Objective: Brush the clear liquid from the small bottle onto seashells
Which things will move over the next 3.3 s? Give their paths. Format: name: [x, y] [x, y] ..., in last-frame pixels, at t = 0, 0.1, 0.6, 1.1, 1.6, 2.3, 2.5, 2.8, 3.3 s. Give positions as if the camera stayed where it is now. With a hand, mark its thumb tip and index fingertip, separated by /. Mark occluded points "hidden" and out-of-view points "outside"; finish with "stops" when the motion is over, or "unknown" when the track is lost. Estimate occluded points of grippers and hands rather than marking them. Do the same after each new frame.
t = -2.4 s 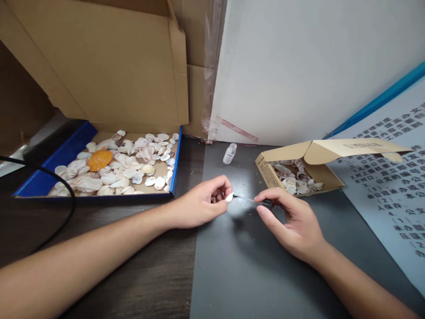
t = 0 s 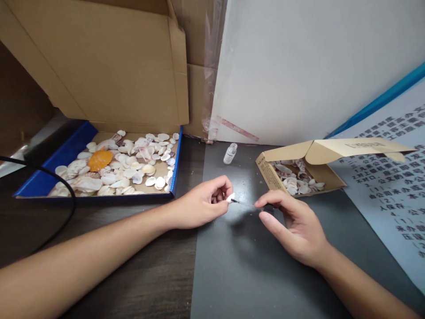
small white seashell: [230, 198] [231, 198] [229, 196] [230, 196] [228, 195] [227, 196] [227, 196] [227, 195] [223, 203]
black bottle cap with brush: [261, 209] [263, 201] [262, 204] [263, 199] [258, 208] [259, 203] [258, 203] [259, 199] [256, 197]
left hand: [236, 204]/[230, 200] [236, 204]/[230, 200] [233, 203]/[228, 198] [234, 202]/[229, 198] [233, 199]/[227, 195] [228, 201]/[229, 190] [228, 201]/[229, 189] [229, 201]/[229, 190] [227, 198]/[232, 192]
right hand: [258, 209]/[256, 208] [259, 207]/[257, 205] [258, 208]/[256, 205] [258, 206]/[257, 203] [256, 209]/[254, 206] [254, 209]/[250, 206] [253, 209]/[249, 205] [255, 209]/[251, 205] [254, 205]/[251, 198]

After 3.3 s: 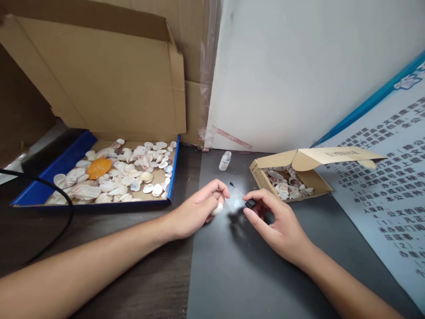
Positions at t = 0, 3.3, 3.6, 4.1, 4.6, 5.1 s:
small white seashell: [218, 208] [215, 223] [217, 214] [219, 202] [220, 192] [222, 192]
black bottle cap with brush: [249, 202] [231, 204] [227, 192] [236, 199] [245, 213] [249, 208]
left hand: [222, 203]/[226, 198] [237, 205]/[229, 210] [233, 195]/[223, 200] [233, 203]/[227, 204] [232, 197]/[222, 189] [233, 195]/[221, 188]

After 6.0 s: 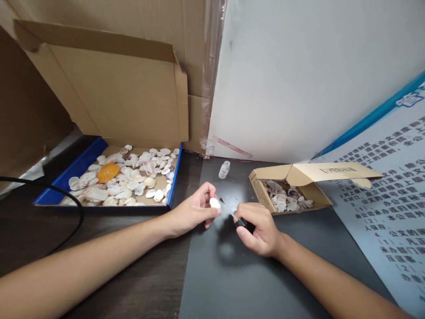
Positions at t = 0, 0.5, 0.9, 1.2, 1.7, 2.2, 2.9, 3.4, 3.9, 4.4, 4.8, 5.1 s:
small white seashell: [215, 204] [217, 204] [218, 205] [219, 203] [216, 201] [212, 202] [215, 208] [195, 199] [176, 191] [159, 184] stops
black bottle cap with brush: [240, 222] [242, 222] [240, 224] [241, 221] [240, 223] [238, 232] [242, 216] [237, 207] [237, 208] [249, 204] [265, 194] [272, 199]
small clear bottle: [224, 169] [224, 169] [224, 169] [224, 169] [224, 169] [224, 169] [224, 169] [224, 169] [224, 169] [225, 169] [226, 196] [229, 203]
left hand: [228, 211]/[212, 200] [227, 212]/[216, 200] [228, 214]/[219, 201] [226, 207]/[219, 199] [219, 208]/[213, 195] [212, 212]/[207, 197] [216, 214]/[217, 205] [159, 180]/[163, 185] [160, 181]/[169, 178] [229, 176]/[224, 171] [231, 201]/[225, 199] [230, 209]/[228, 205]
right hand: [235, 227]/[241, 232] [236, 226]/[246, 233] [234, 227]/[245, 233] [235, 225]/[246, 231] [234, 227]/[244, 232] [232, 237]/[239, 239] [238, 223]/[236, 223] [235, 214]/[229, 208] [238, 211]/[228, 212] [249, 210]/[244, 201] [265, 199]/[253, 189] [280, 203]/[266, 202]

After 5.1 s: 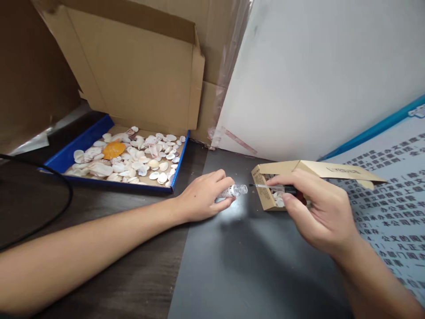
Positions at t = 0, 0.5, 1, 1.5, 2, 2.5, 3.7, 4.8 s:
black bottle cap with brush: [278, 188] [275, 194] [268, 188] [260, 185] [260, 182] [263, 190] [262, 179] [259, 185]
right hand: [285, 192]/[271, 190] [276, 197]/[263, 198] [267, 193]/[256, 184] [263, 192]/[248, 173] [258, 186]/[251, 178] [258, 191]/[254, 184] [261, 183]/[252, 169] [260, 189]/[249, 179]

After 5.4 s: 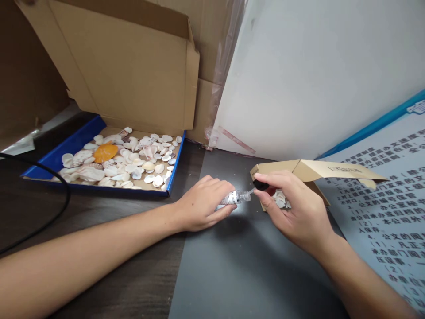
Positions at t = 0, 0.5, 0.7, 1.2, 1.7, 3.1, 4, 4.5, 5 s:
black bottle cap with brush: [260, 185] [260, 196] [260, 198] [265, 191] [265, 188] [264, 193] [260, 180] [262, 186] [263, 188]
right hand: [259, 189]/[253, 179] [253, 197]/[261, 197] [250, 198]/[263, 199] [255, 190]/[270, 195] [257, 184]/[264, 188] [255, 194]/[267, 197] [260, 188]/[257, 176] [260, 184]/[254, 184] [261, 184]/[252, 185]

